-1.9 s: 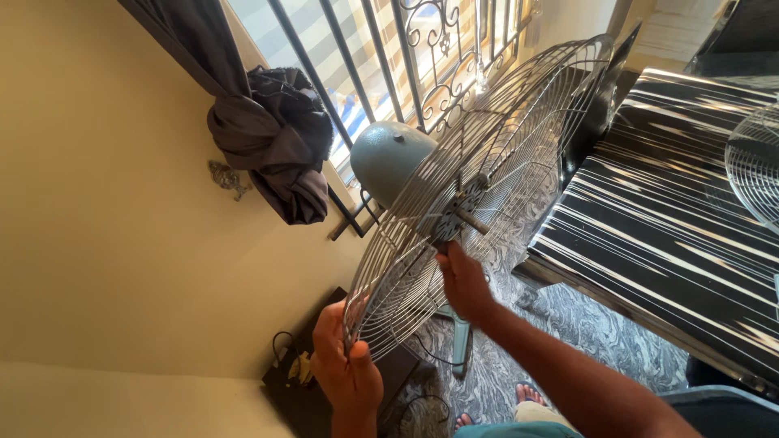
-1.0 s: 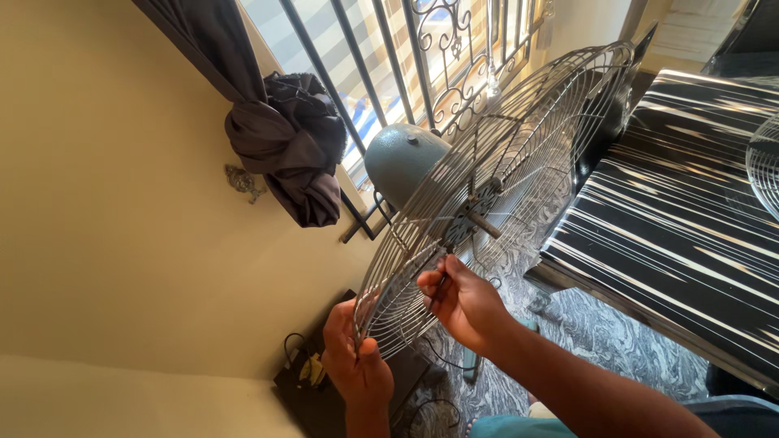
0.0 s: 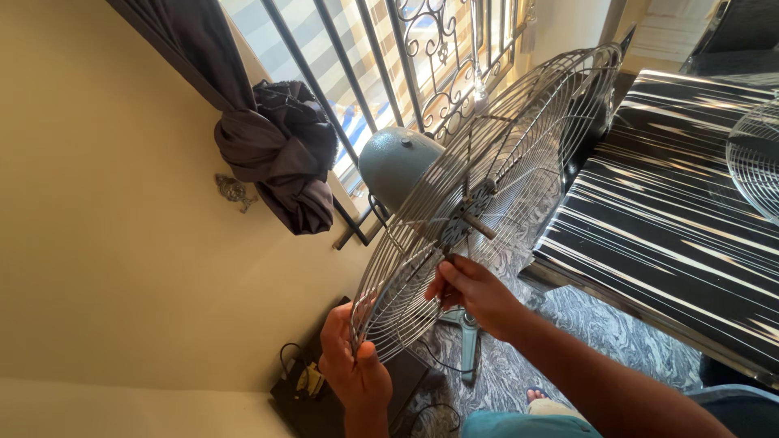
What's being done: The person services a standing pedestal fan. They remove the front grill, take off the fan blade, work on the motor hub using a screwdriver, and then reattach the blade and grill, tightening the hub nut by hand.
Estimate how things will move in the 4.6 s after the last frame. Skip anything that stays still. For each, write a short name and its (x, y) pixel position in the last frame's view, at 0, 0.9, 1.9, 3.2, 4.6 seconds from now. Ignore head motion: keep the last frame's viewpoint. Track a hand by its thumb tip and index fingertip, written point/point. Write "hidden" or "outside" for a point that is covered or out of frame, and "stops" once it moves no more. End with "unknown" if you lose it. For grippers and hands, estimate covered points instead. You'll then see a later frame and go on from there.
dark metal offset wrench: (444, 290) (461, 260) (439, 291) (453, 264) (483, 263)
right hand: (446, 262)/(438, 279) (454, 255)/(452, 258) (445, 263)/(437, 279) (440, 261)/(441, 271) (445, 262)/(445, 247)

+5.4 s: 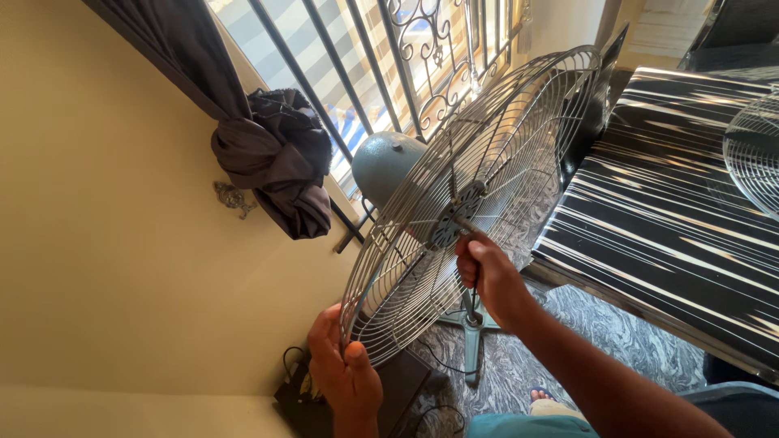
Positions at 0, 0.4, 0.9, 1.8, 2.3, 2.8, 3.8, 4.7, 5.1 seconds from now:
dark metal offset wrench: (473, 275) (473, 269) (446, 262) (443, 261) (445, 260) (446, 259) (458, 260) (503, 244) (470, 263)
left hand: (354, 344)/(336, 308) (357, 333)/(330, 301) (363, 317)/(346, 273) (381, 322)/(355, 279) (383, 321)/(355, 279) (383, 316)/(357, 276) (377, 313)/(356, 277) stops
right hand: (471, 244)/(460, 252) (473, 224)/(461, 244) (469, 208)/(461, 224) (468, 207)/(459, 230) (466, 207)/(459, 231) (464, 205)/(457, 228) (461, 211)/(455, 231) (511, 238)/(490, 227) (488, 246)/(477, 243)

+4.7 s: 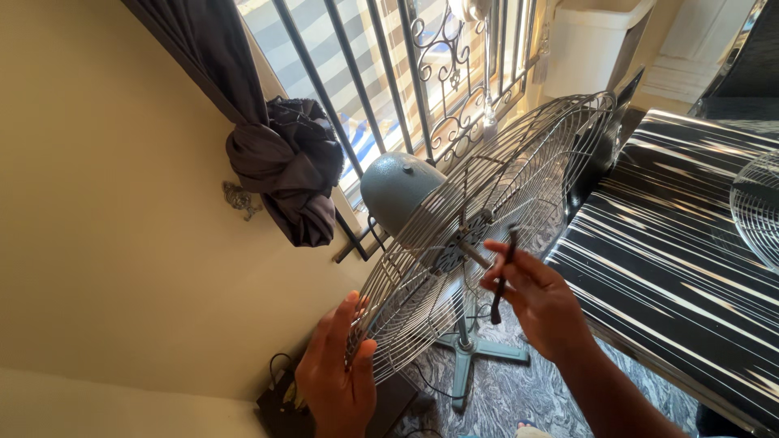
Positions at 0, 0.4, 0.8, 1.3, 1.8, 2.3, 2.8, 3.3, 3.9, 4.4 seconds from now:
dark metal offset wrench: (504, 275) (470, 291) (449, 288) (446, 275) (469, 290) (509, 249) (492, 247) (509, 221) (519, 198) (500, 210)
right hand: (512, 271)/(492, 256) (488, 276)/(478, 272) (475, 260)/(461, 257) (471, 250)/(457, 250) (473, 277)/(462, 270) (503, 247)/(489, 242) (485, 250)/(474, 246) (497, 231)/(490, 221) (495, 221)/(493, 207) (484, 234)/(495, 223)

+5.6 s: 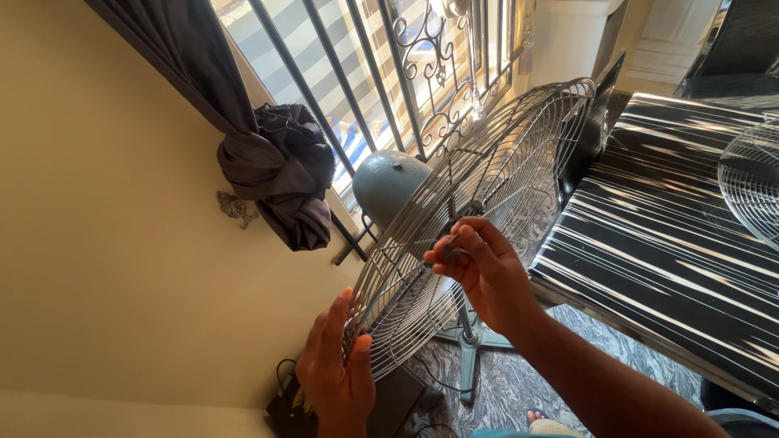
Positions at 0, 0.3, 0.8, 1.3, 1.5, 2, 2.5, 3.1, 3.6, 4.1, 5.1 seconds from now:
dark metal offset wrench: (452, 247) (434, 254) (427, 274) (453, 265) (456, 261) (456, 286) (431, 272) (459, 268) (497, 248) (482, 236) (481, 236)
left hand: (365, 330)/(344, 292) (365, 327)/(344, 290) (366, 324)/(344, 286) (364, 320)/(345, 283) (364, 320)/(344, 283) (359, 318)/(343, 282) (359, 312)/(342, 274) (355, 321)/(340, 282) stops
right hand: (470, 232)/(457, 232) (456, 239)/(458, 232) (439, 258)/(459, 238) (449, 258)/(461, 244) (451, 256)/(466, 240) (474, 254)/(461, 254) (460, 238)/(451, 242) (459, 250)/(458, 244) (489, 235)/(478, 236) (472, 237)/(460, 237) (473, 235)/(467, 245)

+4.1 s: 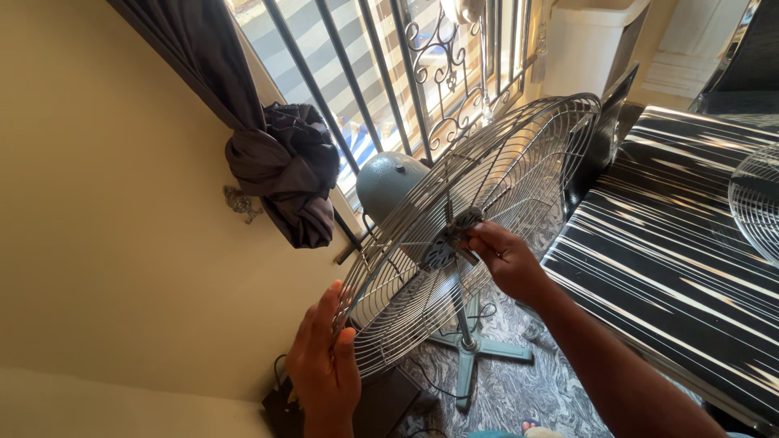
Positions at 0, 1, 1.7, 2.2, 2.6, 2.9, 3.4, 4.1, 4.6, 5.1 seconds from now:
dark metal offset wrench: (482, 243) (481, 244) (515, 178) (493, 220) (475, 244) (475, 233) (505, 195) (426, 287) (418, 283) (460, 256)
left hand: (348, 323)/(334, 283) (349, 324)/(337, 283) (349, 321)/(337, 282) (347, 318)/(337, 279) (340, 317)/(329, 277) (341, 320)/(331, 280) (341, 318)/(329, 281) (341, 323)/(328, 284) (338, 323)/(329, 282) (344, 333)/(310, 297)
right hand: (472, 243)/(460, 243) (472, 242)/(467, 252) (492, 223)/(471, 219) (491, 227)/(477, 230) (474, 244)/(466, 252) (472, 240)/(465, 242) (480, 221)/(461, 223) (457, 246)/(447, 248) (448, 250)/(439, 253) (462, 260)/(456, 260)

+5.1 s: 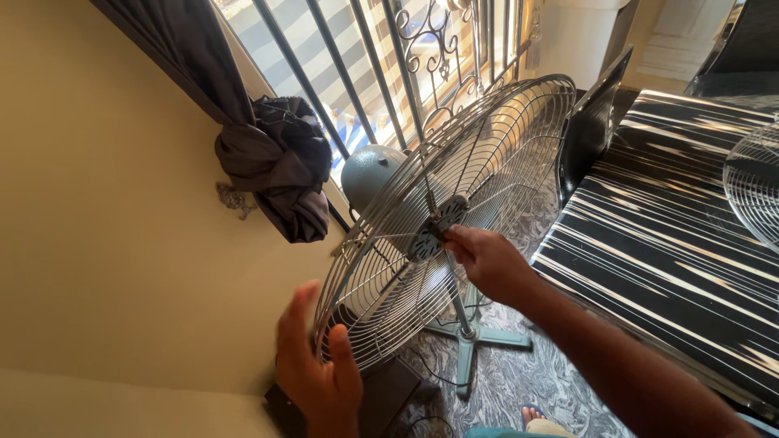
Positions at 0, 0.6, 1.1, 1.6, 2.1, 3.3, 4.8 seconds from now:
dark metal offset wrench: (452, 246) (434, 272) (420, 290) (409, 277) (447, 275) (450, 253) (473, 244)
rear wire fan grill: (442, 223) (442, 229) (440, 228) (446, 230) (455, 233) stops
left hand: (334, 326)/(300, 292) (418, 279)/(440, 271) (417, 275)/(435, 250) (435, 253)/(442, 227) (439, 253)/(471, 240) (346, 313)/(339, 272) (357, 348)/(330, 317)
right hand: (454, 250)/(449, 250) (449, 245)/(437, 248) (450, 245)/(436, 248) (446, 241)/(433, 242) (461, 244)/(453, 246) (449, 252)/(443, 249) (475, 233)/(465, 241)

